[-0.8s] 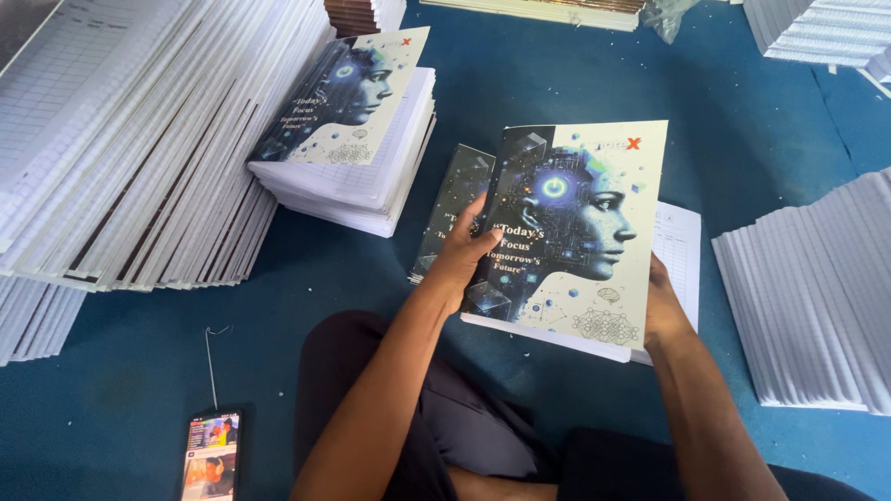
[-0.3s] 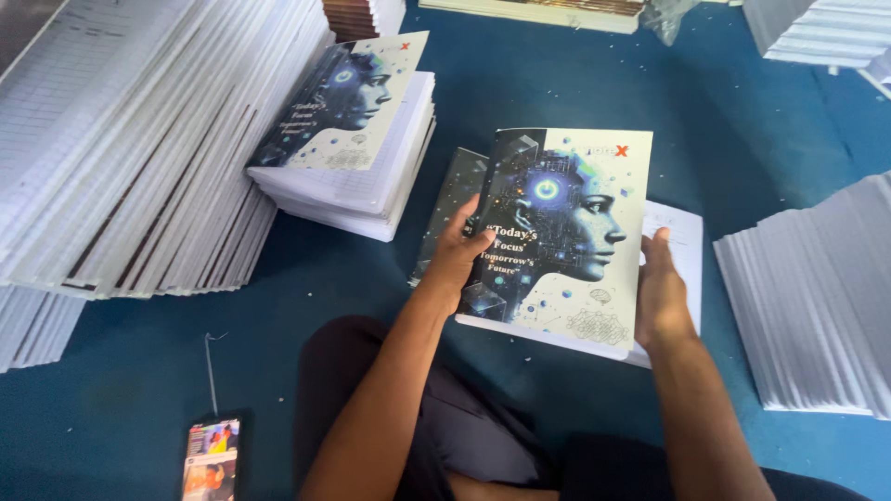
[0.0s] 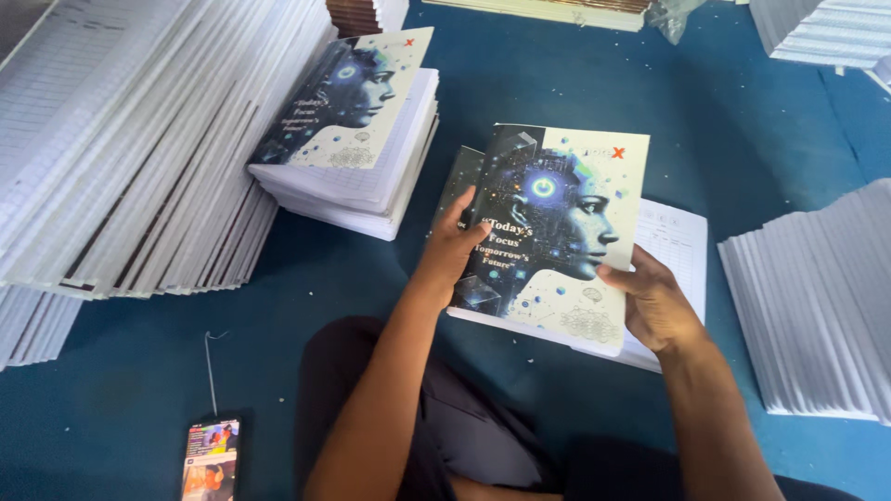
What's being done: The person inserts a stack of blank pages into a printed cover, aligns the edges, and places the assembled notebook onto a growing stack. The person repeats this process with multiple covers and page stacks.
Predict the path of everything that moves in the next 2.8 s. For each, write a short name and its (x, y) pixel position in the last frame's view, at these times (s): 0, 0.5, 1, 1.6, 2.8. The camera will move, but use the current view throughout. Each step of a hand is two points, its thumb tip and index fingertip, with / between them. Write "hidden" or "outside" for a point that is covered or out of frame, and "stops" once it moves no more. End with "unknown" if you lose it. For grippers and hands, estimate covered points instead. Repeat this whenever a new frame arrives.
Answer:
notebook with robot-face cover: (551, 237) (549, 168) (420, 85) (352, 95) (348, 110)
left hand: (490, 228)/(478, 192) (355, 192)/(324, 149) (330, 191)/(353, 182) (313, 184)/(355, 178) (356, 185)/(371, 196)
right hand: (599, 270)/(592, 239) (599, 212)/(589, 185) (463, 118)/(461, 98) (387, 119)/(389, 106) (382, 137)/(406, 130)

